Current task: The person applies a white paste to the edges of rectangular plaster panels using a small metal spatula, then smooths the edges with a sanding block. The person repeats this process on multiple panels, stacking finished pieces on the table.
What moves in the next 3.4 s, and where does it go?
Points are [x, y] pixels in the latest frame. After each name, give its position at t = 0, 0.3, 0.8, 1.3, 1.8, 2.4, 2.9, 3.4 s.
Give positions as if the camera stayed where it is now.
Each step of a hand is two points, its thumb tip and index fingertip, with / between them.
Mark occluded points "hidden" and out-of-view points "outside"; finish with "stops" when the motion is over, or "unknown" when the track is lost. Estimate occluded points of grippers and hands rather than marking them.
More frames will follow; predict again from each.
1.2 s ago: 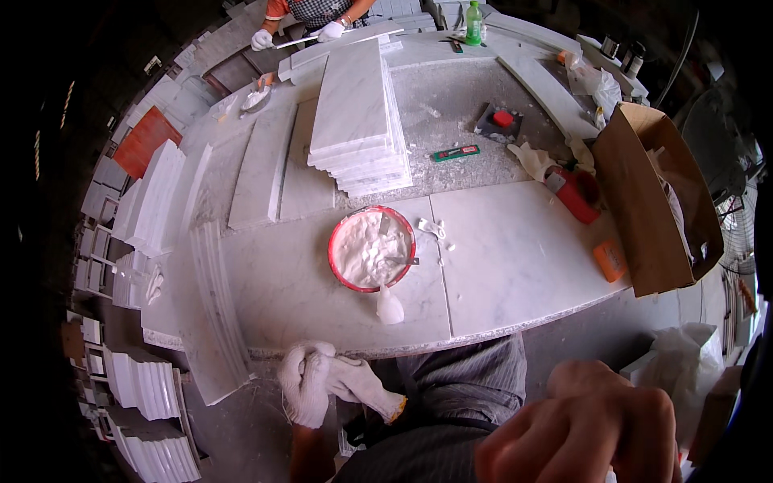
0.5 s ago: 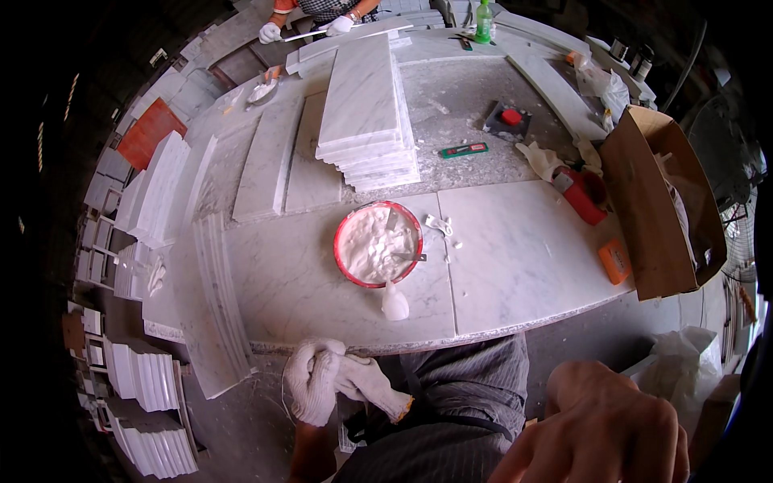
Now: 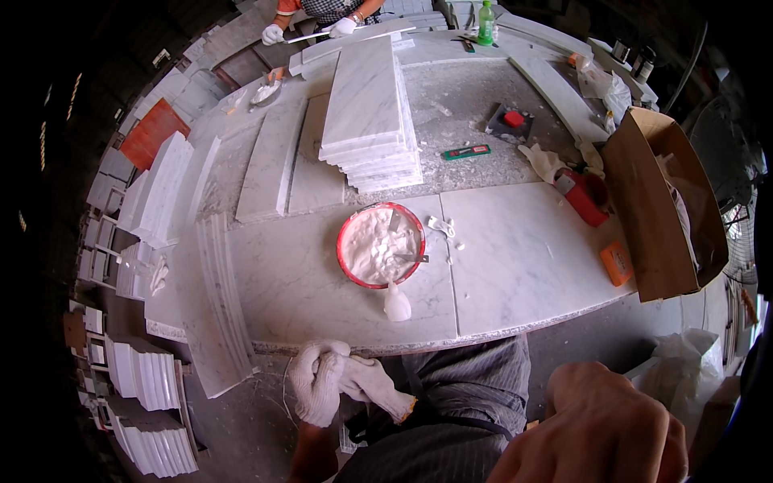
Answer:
loose white knit work glove: [377, 385] [379, 385] [388, 388] [397, 391] [405, 405] [444, 412] [531, 330] [600, 309]
right hand: outside outside [648, 482]/outside [470, 368]/[458, 359] [448, 403]/[455, 373] [425, 401]/[419, 350] [527, 323]/[509, 311] [586, 303]/[576, 300]

